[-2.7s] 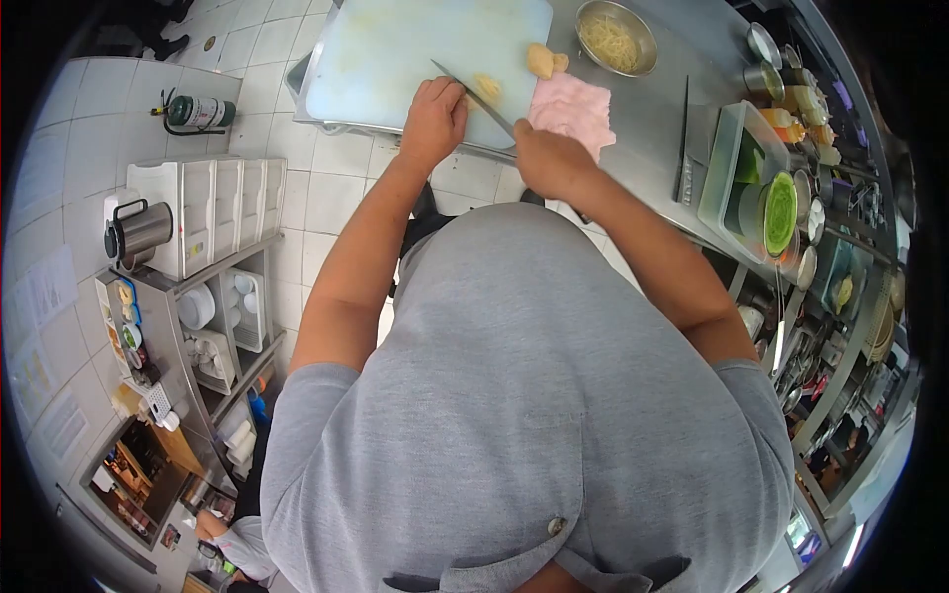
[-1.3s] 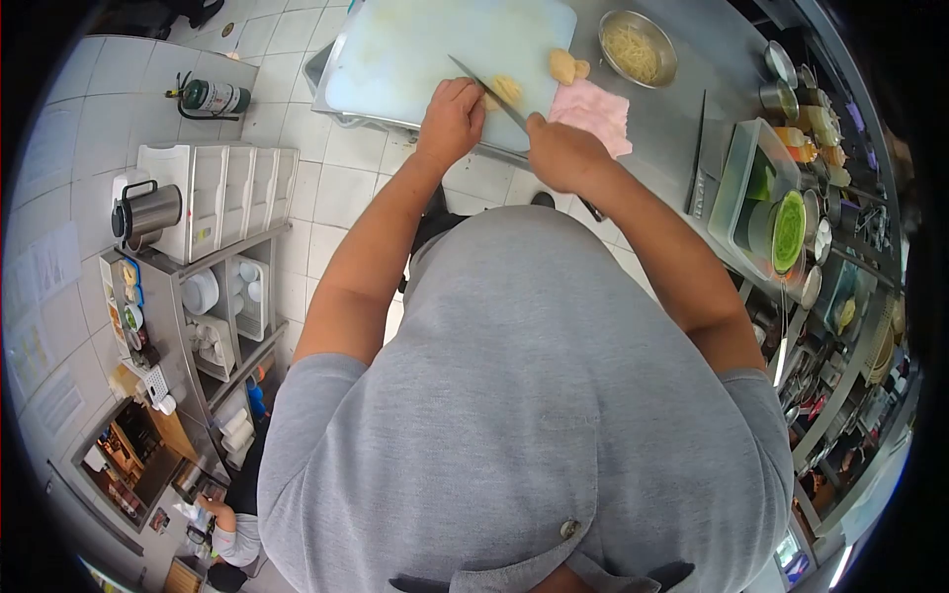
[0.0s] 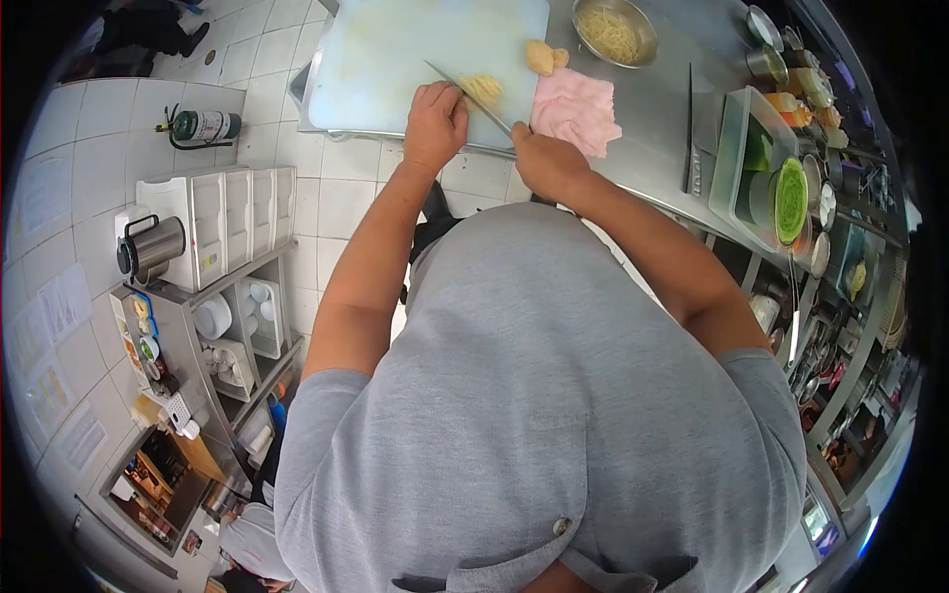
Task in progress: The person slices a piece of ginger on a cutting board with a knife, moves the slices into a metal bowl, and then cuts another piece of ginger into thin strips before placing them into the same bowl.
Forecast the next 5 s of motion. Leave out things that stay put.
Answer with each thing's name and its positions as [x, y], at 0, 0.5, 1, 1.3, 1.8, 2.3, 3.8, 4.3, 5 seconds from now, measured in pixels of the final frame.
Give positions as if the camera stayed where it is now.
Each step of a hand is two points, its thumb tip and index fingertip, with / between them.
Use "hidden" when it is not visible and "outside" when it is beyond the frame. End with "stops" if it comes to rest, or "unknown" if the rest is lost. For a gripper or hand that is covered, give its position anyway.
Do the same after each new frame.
left hand: [461, 103]/[462, 94] [461, 107]/[463, 96] [462, 107]/[463, 95] [478, 131]/[475, 96] [455, 112]/[454, 94] stops

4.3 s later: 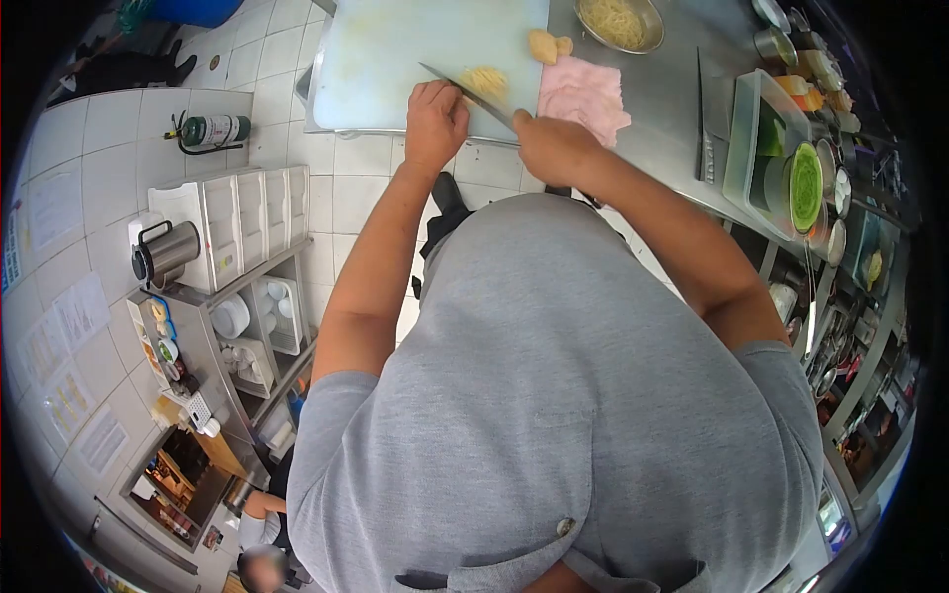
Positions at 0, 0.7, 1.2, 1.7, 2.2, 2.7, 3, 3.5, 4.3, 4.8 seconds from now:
chef's knife with black handle: [494, 113] [490, 108] [513, 110] [505, 110] [510, 88] [528, 84] [530, 88] [526, 94] [560, 138] [528, 144]
left hand: [460, 100]/[461, 93] [460, 104]/[461, 95] [458, 104]/[460, 94] [346, 66]/[346, 51] [384, 65]/[381, 59] [400, 89]/[397, 86] [379, 94]/[384, 82] [479, 91]/[478, 51] [499, 96]/[466, 59] [499, 73]/[474, 51]
right hand: [534, 141]/[531, 133] [529, 136]/[529, 128] [546, 142]/[548, 131] [543, 138]/[543, 128] [546, 128]/[544, 103] [571, 133]/[568, 104] [570, 136]/[567, 109] [560, 134]/[556, 104] [588, 181]/[579, 168] [544, 161]/[537, 173]

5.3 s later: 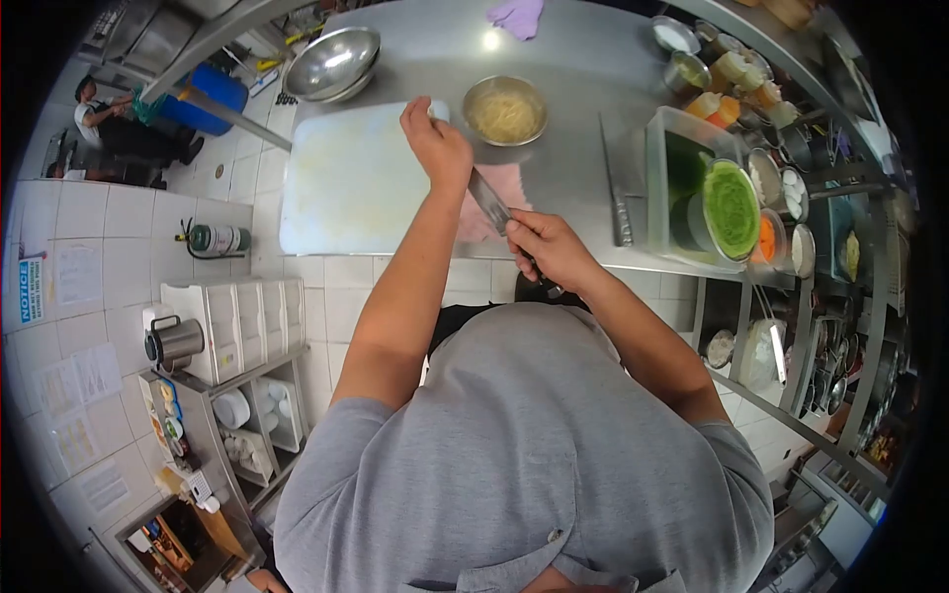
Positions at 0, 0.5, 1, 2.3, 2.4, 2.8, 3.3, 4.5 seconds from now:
chef's knife with black handle: [492, 205] [630, 222] [605, 210] [428, 212] [428, 208] [438, 213] [431, 218] [443, 193]
large peeled ginger piece: [442, 162] [442, 162] [435, 163] [367, 193] [370, 196] [398, 208] [399, 207] [403, 217]
left hand: [435, 124]/[427, 99] [485, 65]/[481, 60] [444, 172]/[436, 149] [367, 207]/[359, 181] [369, 206]/[361, 183] [398, 219]/[385, 203] [397, 218]/[392, 198] [406, 186]/[407, 176]
right hand: [508, 225]/[511, 245] [650, 256]/[637, 264] [624, 234]/[610, 238] [446, 252]/[455, 242] [450, 243]/[457, 232] [475, 238]/[473, 227] [474, 245]/[472, 236] [462, 226]/[470, 214]

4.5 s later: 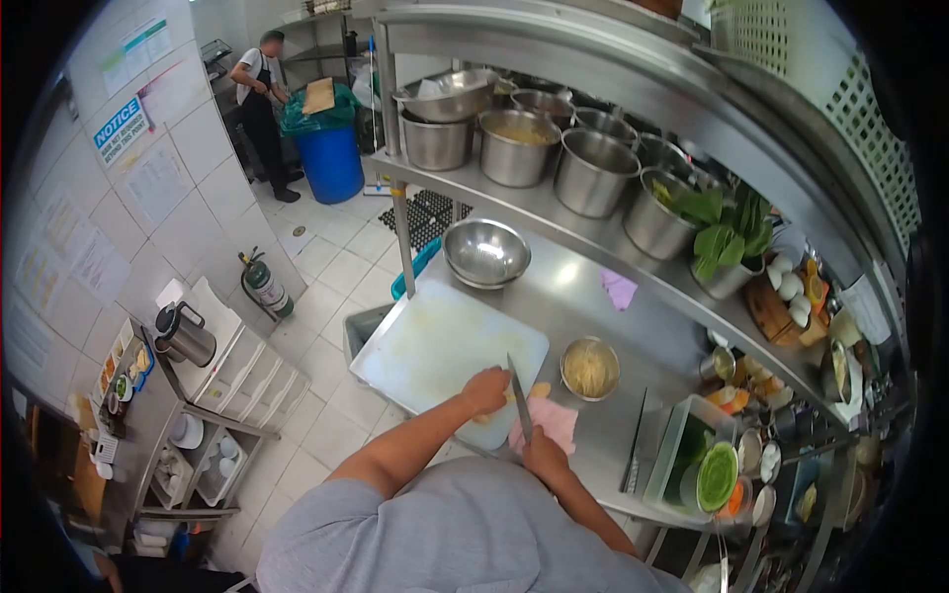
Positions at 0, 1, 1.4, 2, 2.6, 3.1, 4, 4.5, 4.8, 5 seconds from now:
chef's knife with black handle: [523, 412] [519, 406] [520, 405] [522, 406] [520, 406] [521, 404] [520, 420] [511, 423] [511, 424] [514, 431]
left hand: [499, 392]/[502, 385] [390, 349]/[391, 336] [431, 373]/[440, 358] [435, 372]/[448, 357] [437, 368]/[450, 357] [451, 376]/[449, 364] [492, 412]/[490, 391] stops
right hand: [528, 443]/[535, 436] [525, 440]/[533, 433] [527, 439]/[535, 433] [526, 439]/[534, 432] [526, 438]/[534, 432] [523, 438]/[534, 433] [533, 450]/[533, 446] [530, 456]/[528, 450] [532, 457]/[532, 449] [537, 464]/[535, 453]

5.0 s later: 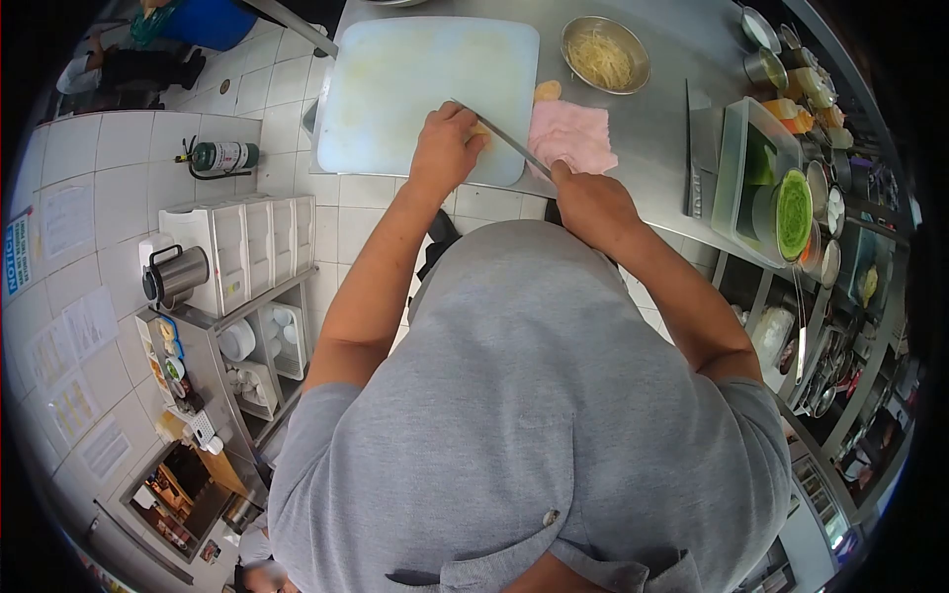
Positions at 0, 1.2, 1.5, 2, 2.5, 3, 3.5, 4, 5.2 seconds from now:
chef's knife with black handle: [526, 156] [552, 153] [555, 164] [541, 156] [529, 157] [512, 148] [524, 154] [508, 143] [497, 137]
left hand: [483, 138]/[477, 122] [481, 113]/[476, 104] [447, 73]/[446, 68] [412, 108]/[402, 95] [477, 135]/[470, 124] stops
right hand: [574, 196]/[566, 179] [586, 197]/[585, 184] [586, 209]/[588, 194] [579, 197]/[577, 185] [579, 203]/[573, 184] [557, 188]/[554, 175] [572, 195]/[568, 183] [560, 183]/[553, 168] [540, 169]/[537, 160]

